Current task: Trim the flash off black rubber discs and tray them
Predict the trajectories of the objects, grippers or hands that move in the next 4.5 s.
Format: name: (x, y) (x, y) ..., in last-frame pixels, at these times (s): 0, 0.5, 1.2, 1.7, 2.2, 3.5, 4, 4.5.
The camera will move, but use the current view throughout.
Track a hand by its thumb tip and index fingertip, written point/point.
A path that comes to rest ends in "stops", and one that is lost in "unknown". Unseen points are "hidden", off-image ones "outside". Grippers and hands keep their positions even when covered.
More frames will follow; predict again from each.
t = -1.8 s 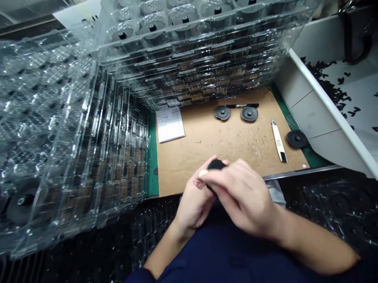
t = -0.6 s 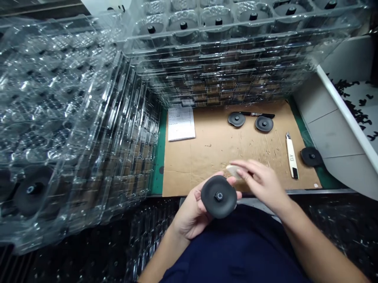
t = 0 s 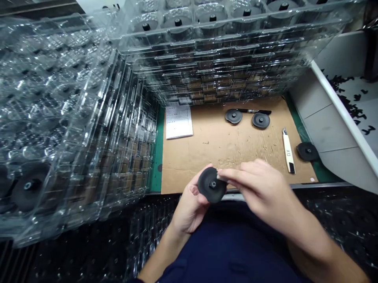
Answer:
black rubber disc: (212, 185) (212, 177) (213, 177) (225, 182) (226, 189) (229, 187) (224, 191) (226, 188)
white wedge-shaped sponge: (223, 167) (215, 170) hidden hidden hidden (222, 167) (233, 158) (243, 168)
left hand: (208, 198)/(211, 166) (208, 192)/(209, 163) (215, 191)/(209, 164) (214, 193)/(218, 169) (218, 192)/(228, 180) (221, 188)/(223, 169) (214, 189)/(225, 177) (222, 195)/(225, 170)
right hand: (230, 187)/(212, 181) (228, 175)/(217, 168) (216, 195)/(202, 188) (237, 179)/(225, 173) (225, 175)/(211, 174) (240, 182)/(225, 176) (237, 162)/(226, 160) (245, 172)/(237, 163)

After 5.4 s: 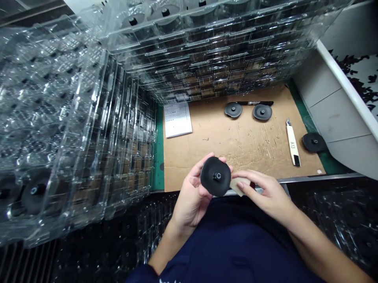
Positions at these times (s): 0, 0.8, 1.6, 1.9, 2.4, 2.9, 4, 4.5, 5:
black rubber disc: (216, 176) (239, 224) (224, 187) (233, 180) (308, 140) (311, 137) stops
white wedge-shaped sponge: (239, 186) (236, 181) (231, 161) stops
black rubber disc: (262, 112) (262, 112) (262, 112) (262, 112) (262, 112) (262, 112) (254, 115) (254, 119) (254, 119)
left hand: (222, 191)/(212, 156) (232, 193)/(268, 225) (215, 170)/(238, 178) (220, 165)/(235, 168) (230, 170)/(241, 170) (228, 173)/(237, 172) (216, 163)/(218, 158) unknown
right hand: (239, 184)/(229, 178) (238, 180)/(230, 175) (245, 170)/(237, 153) (230, 195)/(231, 162) (303, 141)/(316, 129) (286, 131)/(286, 119) (253, 107)/(263, 88) outside unknown

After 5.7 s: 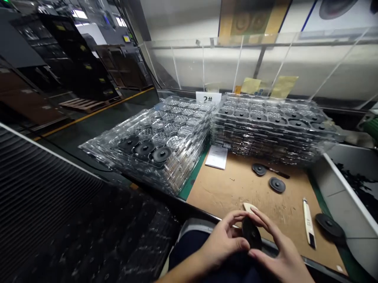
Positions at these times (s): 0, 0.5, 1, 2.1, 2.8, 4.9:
white wedge-shaped sponge: (249, 208) (249, 208) (250, 201) (235, 188) (235, 187) (239, 178)
black rubber disc: (252, 233) (254, 205) (231, 181) (230, 183) (231, 183) (246, 192)
left hand: (252, 251)/(249, 216) (249, 200)/(252, 192) (229, 179)/(227, 177) (232, 182)/(227, 177) (231, 182)/(228, 177) (247, 184)/(249, 188)
right hand: (250, 247)/(252, 213) (256, 216)/(261, 195) (251, 198)/(248, 193) (239, 186)/(234, 184) (239, 184)/(234, 182) (254, 178)/(246, 176)

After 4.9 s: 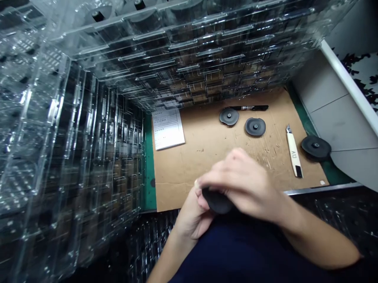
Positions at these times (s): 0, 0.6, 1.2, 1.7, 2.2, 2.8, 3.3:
white wedge-shaped sponge: (197, 185) (233, 170) (214, 199) (220, 170) (213, 166) (244, 160) (201, 175)
black rubber disc: (217, 197) (217, 186) (211, 182) (220, 184) (218, 188) (216, 187) hidden
left hand: (212, 199)/(221, 178) (199, 190)/(216, 167) (214, 185)/(210, 165) (218, 191)/(215, 164) (213, 190)/(218, 166) (203, 192)/(218, 169) unknown
right hand: (221, 180)/(207, 182) (235, 169)/(228, 165) (215, 195)/(200, 195) (234, 181)/(220, 176) (229, 166)/(213, 170) (241, 168)/(234, 160) (220, 178)/(206, 181)

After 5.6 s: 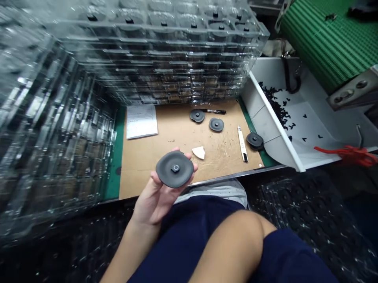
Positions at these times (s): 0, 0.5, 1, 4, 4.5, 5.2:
black rubber disc: (175, 169) (184, 173) (212, 158) hidden hidden hidden
black rubber disc: hidden hidden hidden (343, 19) (343, 19) (202, 174)
left hand: (155, 168)/(176, 152) (194, 188)/(156, 141) (218, 177)/(199, 125) unknown

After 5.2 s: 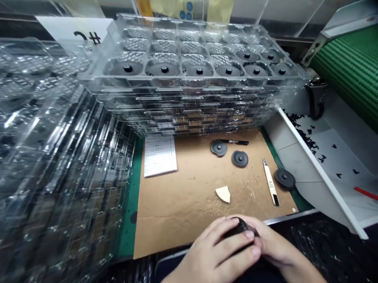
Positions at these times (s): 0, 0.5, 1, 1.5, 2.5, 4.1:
white wedge-shaped sponge: (223, 194) (223, 194) (217, 205) (224, 247) (230, 214) (243, 247)
black rubber disc: (237, 230) (229, 247) (205, 218) (206, 224) (227, 242) (218, 233)
left hand: (236, 264)/(254, 249) (235, 261)/(235, 221) (199, 233)/(198, 201) (219, 236)/(209, 208) (233, 270)/(228, 215) (230, 260)/(218, 211)
right hand: (257, 245)/(223, 222) (244, 216)/(228, 217) (224, 210)/(216, 204) (222, 242)/(207, 240) (242, 221)/(229, 218) (248, 254)/(233, 244)

